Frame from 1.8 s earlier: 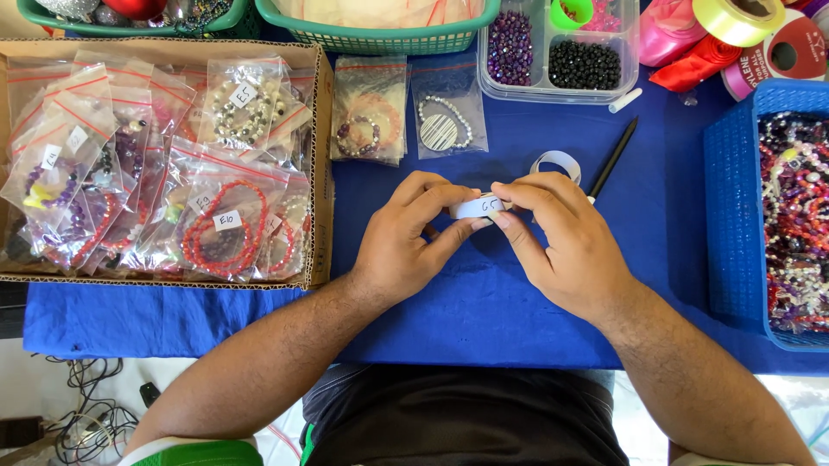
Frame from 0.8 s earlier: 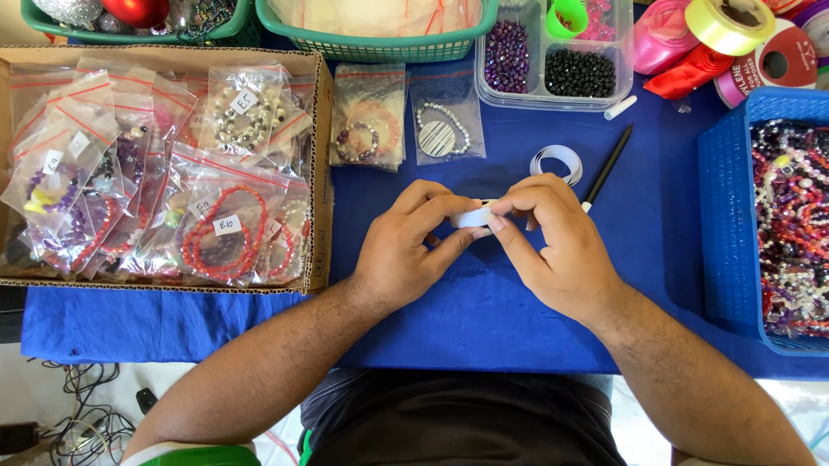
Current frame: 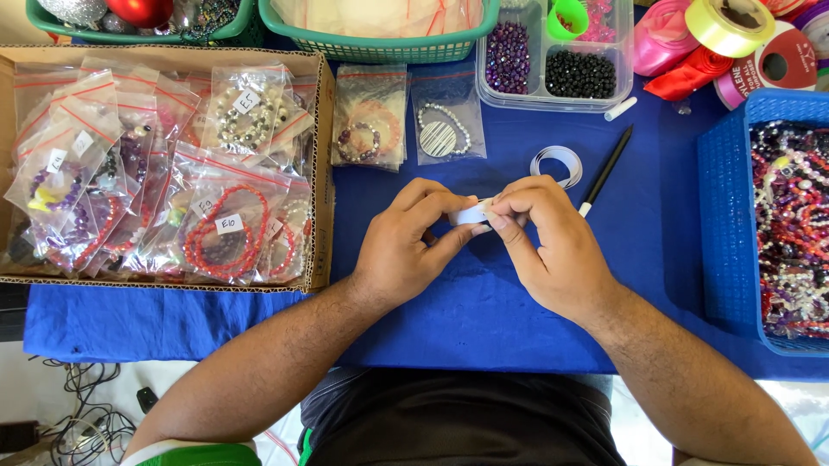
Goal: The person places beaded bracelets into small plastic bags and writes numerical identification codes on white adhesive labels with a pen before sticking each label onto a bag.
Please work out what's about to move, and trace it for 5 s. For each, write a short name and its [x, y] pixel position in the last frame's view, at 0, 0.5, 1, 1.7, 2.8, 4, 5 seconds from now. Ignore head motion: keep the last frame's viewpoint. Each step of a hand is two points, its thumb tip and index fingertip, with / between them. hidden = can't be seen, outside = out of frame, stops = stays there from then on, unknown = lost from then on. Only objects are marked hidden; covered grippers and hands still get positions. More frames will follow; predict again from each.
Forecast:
white label roll: [474, 212] [480, 206] [486, 182] [521, 146] stops
bag with white bead bracelet and striped disc: [447, 119] [447, 119] [447, 119] [445, 128] [464, 215] [471, 212] [488, 216]
left hand: [473, 234]/[470, 202] [471, 232]/[469, 200] [475, 217]/[459, 169] [477, 215]/[450, 156] [454, 208]/[437, 189] [460, 228]/[435, 171] [477, 228]/[449, 170]
right hand: [495, 220]/[498, 213] [499, 219]/[517, 193] [502, 196]/[519, 181] [530, 173]/[533, 151] [505, 216]/[498, 204] [499, 208]/[506, 186] [508, 211]/[543, 160]

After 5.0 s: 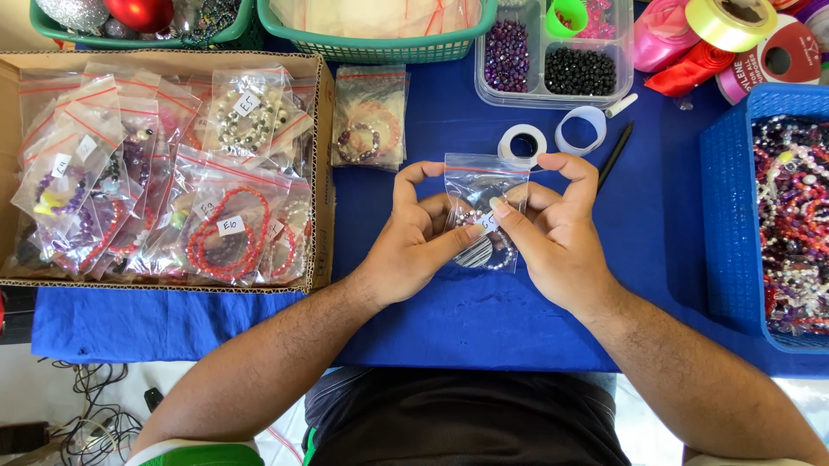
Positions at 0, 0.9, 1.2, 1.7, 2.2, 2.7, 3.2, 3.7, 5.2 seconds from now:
white label roll: [522, 146] [522, 146] [522, 146] [522, 146] [522, 146] [522, 146] [522, 146] [522, 146] [475, 208]
bag with white bead bracelet and striped disc: [483, 215] [100, 155] [120, 182] stops
small white label marked G5: [486, 223] [222, 184] [130, 171] [120, 169] stops
bag with dark bead bracelet: [368, 127] [368, 127] [368, 127] [368, 127] [368, 127] [414, 153] [478, 246] [477, 244] [476, 257]
left hand: [473, 228]/[445, 171] [141, 178]/[67, 127] [141, 195]/[33, 137] [279, 201]/[255, 169] [452, 201]/[429, 154] [412, 181]/[413, 133] [471, 247]/[472, 212] [476, 277]/[463, 215] [464, 228]/[462, 196]
right hand: [504, 210]/[538, 160] [516, 204]/[540, 161] [511, 207]/[534, 164] [500, 210]/[521, 171] [488, 206]/[494, 188] [493, 200]/[497, 187] [489, 214]/[494, 197] [517, 201]/[517, 184] [497, 226]/[487, 192]

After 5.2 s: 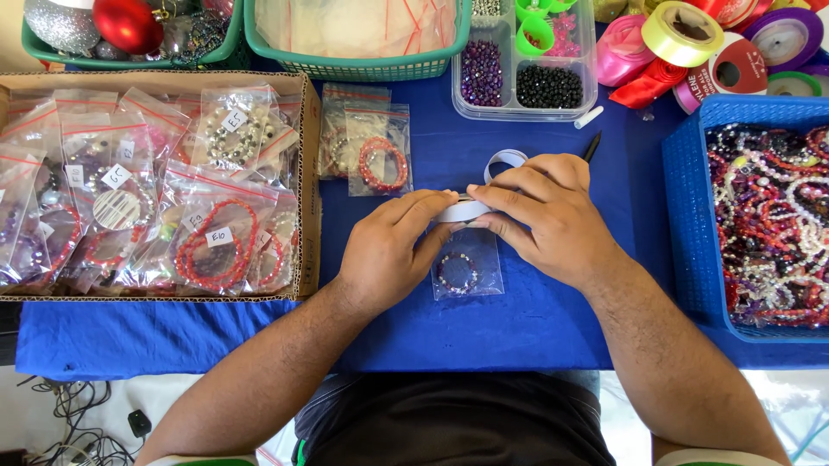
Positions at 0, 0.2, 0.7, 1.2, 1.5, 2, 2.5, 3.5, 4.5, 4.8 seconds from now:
black pen with white end: [591, 149] [591, 149] [569, 187] [576, 185] [574, 186] [577, 171] [587, 139] [556, 255] [539, 255] [539, 253]
right hand: [483, 227]/[473, 193] [485, 225]/[475, 192] [544, 160]/[555, 144] [575, 167]/[595, 138] [576, 167]/[578, 155] [571, 171]/[583, 155] [584, 146]/[603, 122] [507, 240]/[507, 226] [492, 233]/[500, 221] [495, 231]/[501, 219]

